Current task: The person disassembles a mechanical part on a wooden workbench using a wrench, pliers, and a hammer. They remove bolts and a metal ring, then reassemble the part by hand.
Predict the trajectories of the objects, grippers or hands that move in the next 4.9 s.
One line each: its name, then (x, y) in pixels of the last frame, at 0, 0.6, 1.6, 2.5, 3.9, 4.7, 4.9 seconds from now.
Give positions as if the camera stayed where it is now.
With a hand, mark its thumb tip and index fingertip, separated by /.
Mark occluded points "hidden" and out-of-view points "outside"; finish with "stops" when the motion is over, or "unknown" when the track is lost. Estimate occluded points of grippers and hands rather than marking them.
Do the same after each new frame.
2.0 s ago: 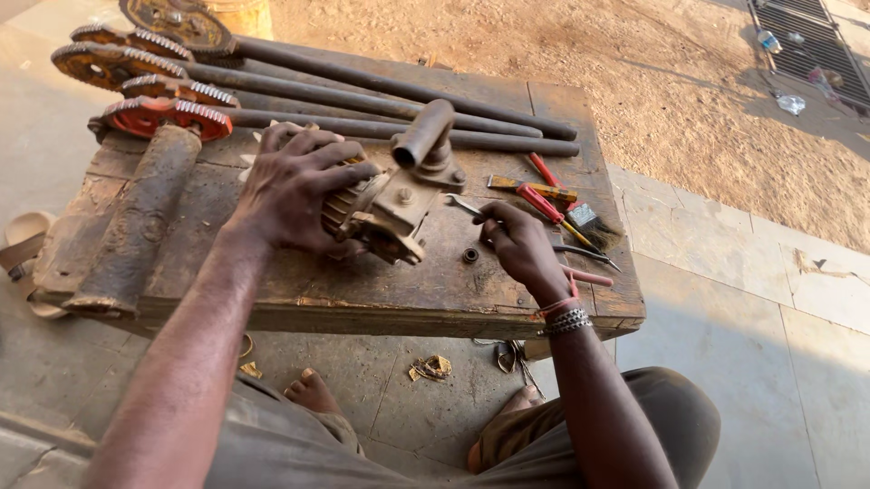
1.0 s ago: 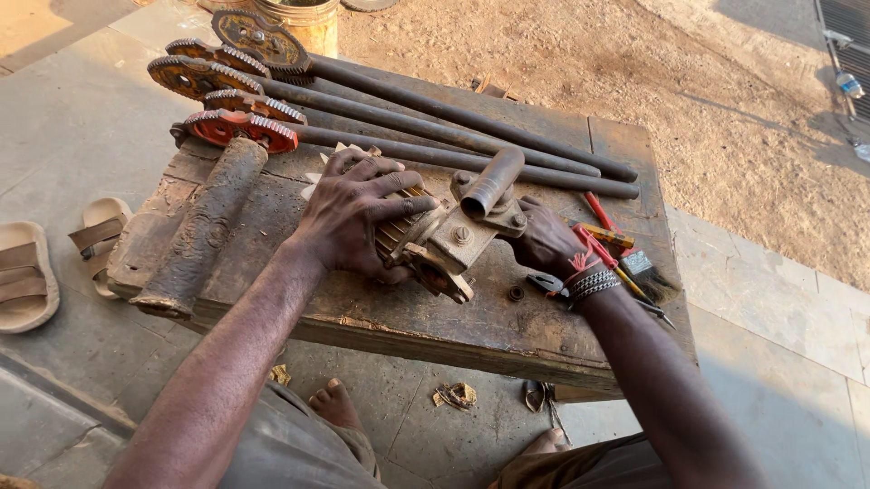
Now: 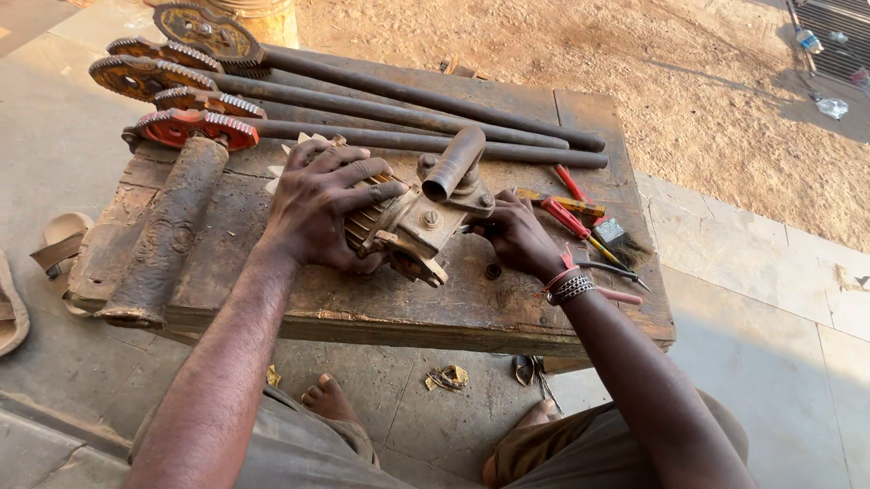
metal water pump motor with bent pipe: (400, 211) (385, 209) (361, 143) (349, 140) (355, 156) stops
small silver wrench: (470, 228) (497, 221) (416, 240) (398, 244) (400, 258) (417, 236) (422, 229)
left hand: (382, 251)/(401, 190) (380, 253)/(404, 186) (370, 174)/(368, 105) (361, 157)/(353, 93) (364, 178)/(356, 116) (361, 167)/(358, 113) (359, 167)/(360, 112)
right hand: (475, 231)/(468, 227) (510, 215)/(509, 212) (416, 260)/(409, 264) (399, 252)/(381, 258) (406, 251)/(391, 251) (410, 241)/(406, 264) (413, 226)/(421, 241)

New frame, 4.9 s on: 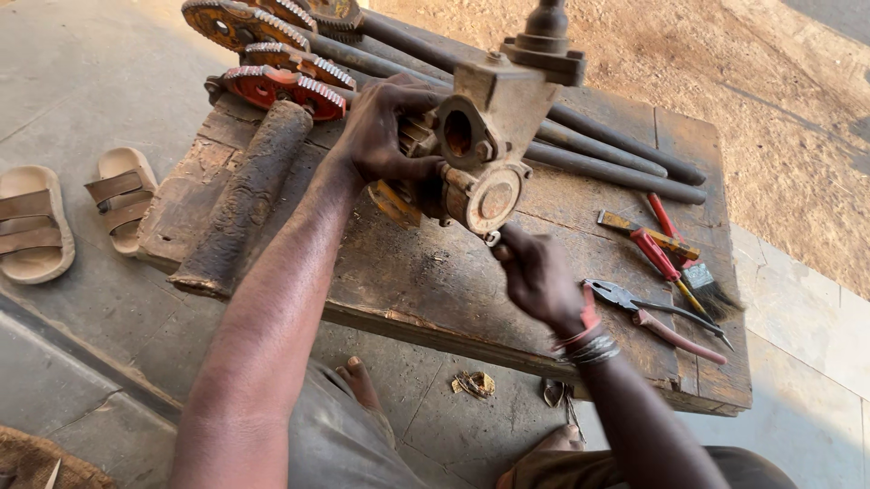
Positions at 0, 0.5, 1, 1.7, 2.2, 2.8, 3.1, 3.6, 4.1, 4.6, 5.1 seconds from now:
metal water pump motor with bent pipe: (451, 147) (449, 160) (448, 154) (453, 155) (459, 167) (488, 211) (481, 208) (484, 210) (488, 210) stops
small silver wrench: (495, 240) (518, 230) (465, 282) (482, 269) (574, 216) (620, 284) stops
left hand: (457, 167)/(463, 105) (454, 188)/(464, 119) (452, 180)/(457, 110) (456, 184)/(464, 109) (461, 199)/(467, 127) (475, 232)/(484, 175) (474, 234)/(481, 176) (477, 229)/(481, 176) (476, 236)/(483, 176) stops
right hand: (491, 237)/(495, 254) (515, 243)/(501, 225) (466, 286)/(455, 276) (475, 274)/(452, 273) (572, 221)/(575, 215) (514, 255)/(518, 254) (507, 264)/(508, 256) (505, 264)/(512, 256) (504, 270)/(510, 258) (503, 267)/(519, 247) (508, 270)/(520, 249)

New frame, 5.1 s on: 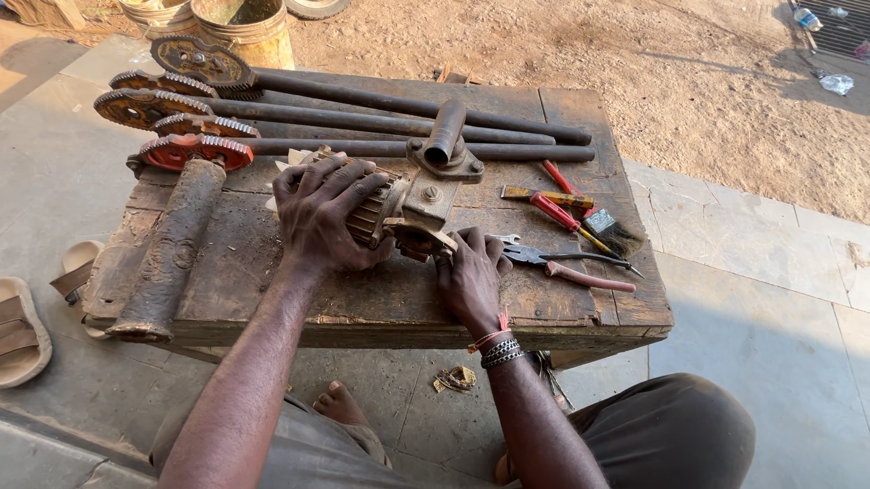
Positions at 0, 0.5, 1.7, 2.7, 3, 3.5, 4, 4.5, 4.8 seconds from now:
right hand: (437, 257)/(444, 236) (438, 261)/(446, 233) (436, 261)/(442, 238) (455, 205)/(449, 213) (455, 218)/(453, 218) (457, 218)/(456, 207) (460, 212)/(455, 211) (460, 206)/(445, 208) (452, 218)/(455, 207)

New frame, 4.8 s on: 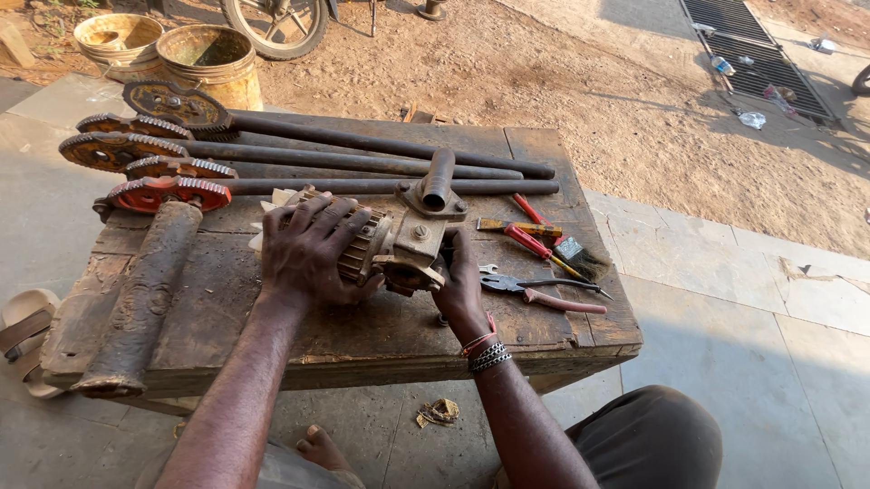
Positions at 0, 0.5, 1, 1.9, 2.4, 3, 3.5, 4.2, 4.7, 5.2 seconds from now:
small silver wrench: (487, 269) (487, 269) (487, 269) (487, 269) (487, 269) (487, 269) (487, 269) (453, 272) (452, 250) (413, 323)
right hand: (432, 252)/(434, 240) (434, 246)/(428, 239) (436, 243)/(429, 239) (435, 244)/(431, 233) (439, 243)/(435, 233) (462, 260)/(466, 263) (424, 286)/(417, 276) (456, 271)/(459, 269) (471, 256)/(472, 251) (426, 318)/(414, 317)

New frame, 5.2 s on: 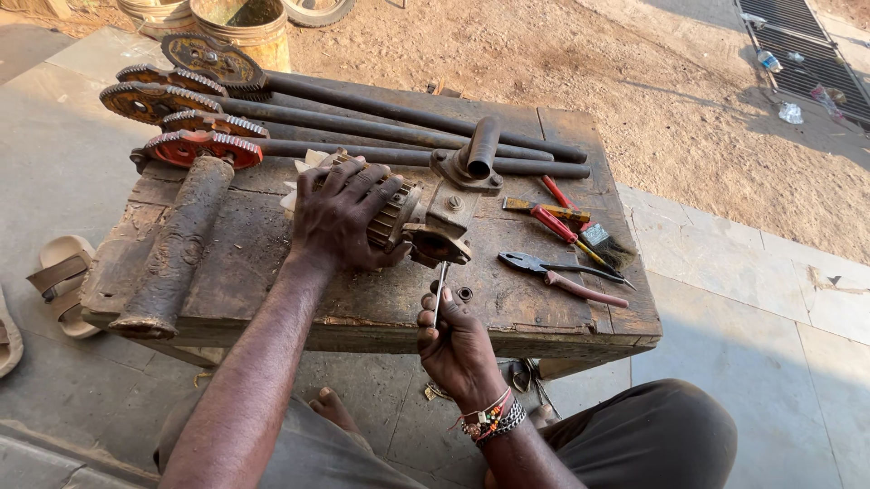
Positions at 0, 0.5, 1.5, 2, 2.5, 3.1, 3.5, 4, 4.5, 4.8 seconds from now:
small silver wrench: (440, 291) (431, 284) (455, 277) (432, 287) (442, 293) (441, 300) (424, 288) (429, 287) (413, 288) (414, 294)
right hand: (447, 291)/(435, 289) (437, 286)/(425, 289) (461, 277)/(458, 292) (445, 277)/(430, 277) (454, 289)/(445, 303) (451, 299)/(437, 306) (444, 286)/(429, 289) (443, 288)/(430, 290) (437, 292)/(423, 293) (441, 296)/(428, 298)

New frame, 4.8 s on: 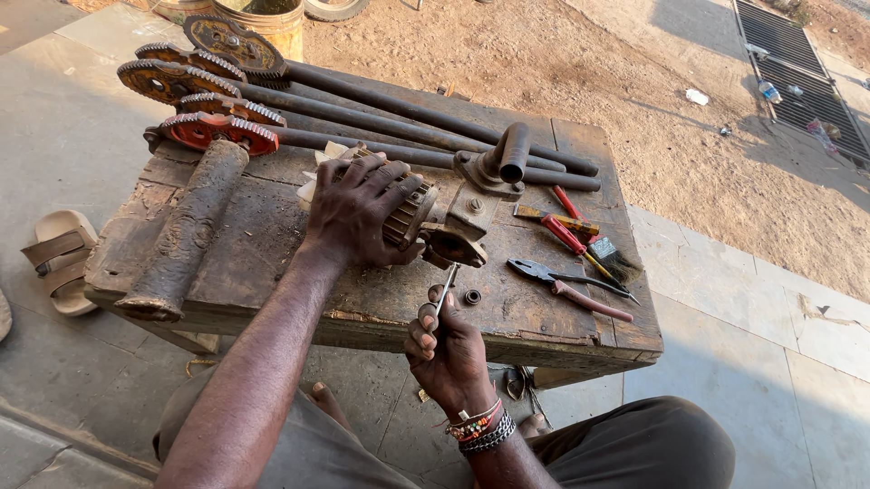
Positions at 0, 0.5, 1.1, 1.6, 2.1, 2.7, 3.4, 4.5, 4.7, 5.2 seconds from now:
small silver wrench: (444, 292) (445, 289) (477, 241) (483, 294) (440, 291) (441, 290) (444, 288) (486, 231) (503, 253) (515, 239)
right hand: (449, 297)/(436, 299) (447, 288)/(432, 301) (493, 244)/(472, 232) (492, 295)/(479, 299) (444, 293)/(436, 293) (511, 242)/(491, 228) (452, 289)/(440, 287) (511, 246)/(501, 228) (510, 255)/(514, 237) (452, 268)/(446, 263)

